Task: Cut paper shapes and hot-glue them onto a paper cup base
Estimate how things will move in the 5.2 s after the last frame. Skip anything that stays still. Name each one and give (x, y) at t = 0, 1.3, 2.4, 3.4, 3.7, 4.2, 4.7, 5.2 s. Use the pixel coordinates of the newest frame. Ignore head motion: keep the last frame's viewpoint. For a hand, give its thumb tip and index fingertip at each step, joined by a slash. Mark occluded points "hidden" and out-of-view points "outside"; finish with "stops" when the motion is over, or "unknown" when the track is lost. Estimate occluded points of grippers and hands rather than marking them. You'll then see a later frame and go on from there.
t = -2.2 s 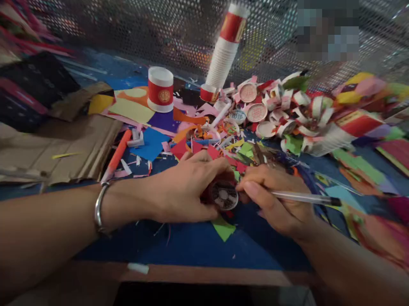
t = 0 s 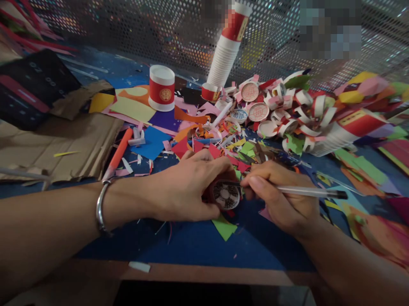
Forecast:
cut paper cup base with black drawn pattern: (226, 195) (226, 195) (237, 161) (237, 170) (235, 166) (230, 157) (233, 166) (231, 171)
clear pen with black end: (295, 190) (296, 195) (286, 169) (293, 180) (297, 176) (302, 177) (289, 179) (288, 183)
left hand: (217, 207)/(231, 185) (219, 209)/(233, 184) (225, 174)/(248, 130) (240, 182)/(233, 167) (237, 178)/(230, 160) (232, 167)/(221, 152) (237, 179)/(232, 158) (238, 170)/(225, 163)
right hand: (251, 181)/(246, 192) (249, 185)/(244, 197) (257, 158)/(253, 149) (257, 165)/(256, 159) (268, 157)/(261, 152) (274, 155)/(264, 151) (256, 165)/(256, 156) (252, 169)/(253, 161)

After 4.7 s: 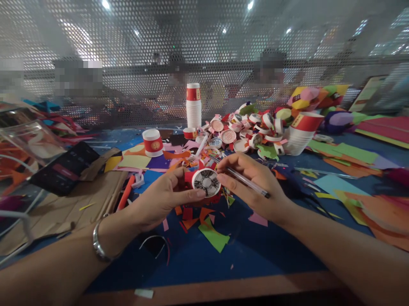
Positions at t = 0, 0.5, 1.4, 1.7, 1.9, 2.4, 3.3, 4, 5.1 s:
cut paper cup base with black drawn pattern: (206, 183) (204, 187) (206, 197) (203, 191) (202, 189) (198, 184) (203, 204) stops
clear pen with black end: (246, 182) (245, 185) (254, 174) (250, 173) (249, 172) (247, 172) (261, 171) (242, 188) (240, 188)
left hand: (208, 192)/(207, 177) (205, 185)/(201, 183) (209, 190)/(203, 192) (208, 187)/(199, 184) (206, 188)/(200, 182) (202, 183)/(193, 177) (206, 201)/(203, 197) (205, 219)/(205, 200) (203, 218)/(201, 200)
right hand: (219, 178)/(220, 172) (217, 181)/(218, 175) (226, 167)/(228, 166) (226, 169)/(228, 166) (227, 169)/(228, 166) (228, 167)/(228, 164) (234, 168)/(228, 170) (219, 189)/(217, 197) (218, 187)/(216, 195)

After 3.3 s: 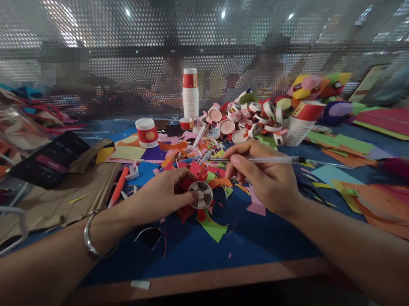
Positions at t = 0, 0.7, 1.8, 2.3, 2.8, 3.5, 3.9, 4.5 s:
clear pen with black end: (262, 160) (241, 178) (238, 178) (237, 180) (237, 180) (237, 181) (236, 181) (242, 183)
left hand: (203, 193)/(200, 188) (202, 210)/(202, 192) (200, 209)/(197, 191) stops
right hand: (233, 157)/(226, 160) (217, 180)/(214, 188) (215, 177)/(214, 186) (215, 180)/(212, 190) (214, 180)/(211, 190) (213, 182)/(211, 191) (212, 182)/(211, 192) (216, 180)/(214, 191)

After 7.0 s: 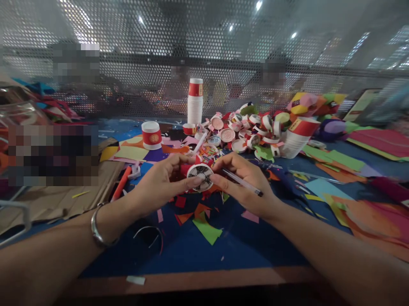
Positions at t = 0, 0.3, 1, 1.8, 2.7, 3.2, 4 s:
cut paper cup base with black drawn pattern: (200, 178) (191, 168) (196, 178) (196, 172) (189, 168) (189, 174) (248, 102)
clear pen with black end: (240, 180) (243, 176) (245, 173) (241, 176) (239, 173) (216, 185) (190, 171)
left hand: (204, 179)/(199, 166) (199, 172)/(194, 166) (203, 179)/(200, 174) (203, 172)/(199, 166) (196, 169)/(195, 168) (201, 178)/(195, 176) (191, 168)/(186, 164)
right hand: (211, 178)/(215, 171) (216, 171)/(218, 168) (219, 168)/(221, 167) (212, 173)/(214, 171) (213, 172)/(215, 164) (208, 183)/(200, 178) (254, 103)/(252, 105)

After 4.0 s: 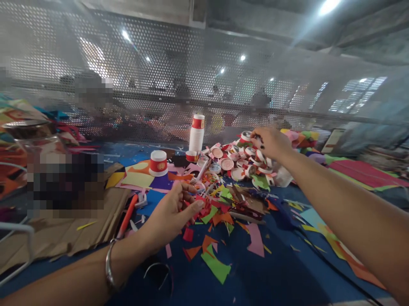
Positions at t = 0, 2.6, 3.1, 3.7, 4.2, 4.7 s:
cut paper cup base with black drawn pattern: (247, 138) (255, 144) stops
clear pen with black end: (206, 204) (231, 238) stops
red and white paper cup: (158, 163) hidden (200, 175) (206, 186) (198, 179) (200, 177)
right hand: (252, 140)/(250, 141) (221, 222)/(212, 221) (233, 198)/(223, 196) (247, 189)/(247, 192) (285, 203)/(287, 207) (285, 206)/(292, 209)

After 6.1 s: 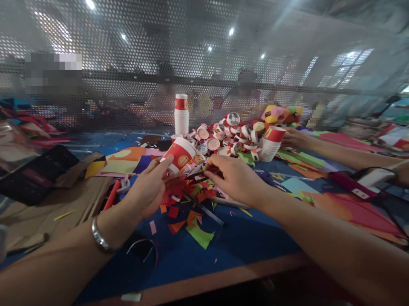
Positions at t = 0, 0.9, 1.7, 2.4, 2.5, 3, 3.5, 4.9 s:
red and white paper cup: (178, 156) (193, 159) (199, 155) (185, 151) (187, 152) (178, 144) (177, 151) (187, 150)
dark-handled scissors: hidden (208, 181) (206, 187) (218, 157) (219, 156) (216, 164) (205, 167) (220, 153)
left hand: (175, 158)/(178, 158) (188, 159)/(187, 154) (193, 166)/(184, 148) (186, 162)/(177, 148) (188, 164)/(180, 149) (174, 150)/(171, 154) (172, 153)/(172, 156) (190, 163)/(180, 144)
right hand: (209, 172)/(208, 174) (203, 185)/(207, 182) (200, 186)/(201, 181) (215, 161)/(214, 163) (215, 160)/(215, 162) (216, 155)/(218, 170) (205, 166)/(208, 177) (217, 159)/(214, 158)

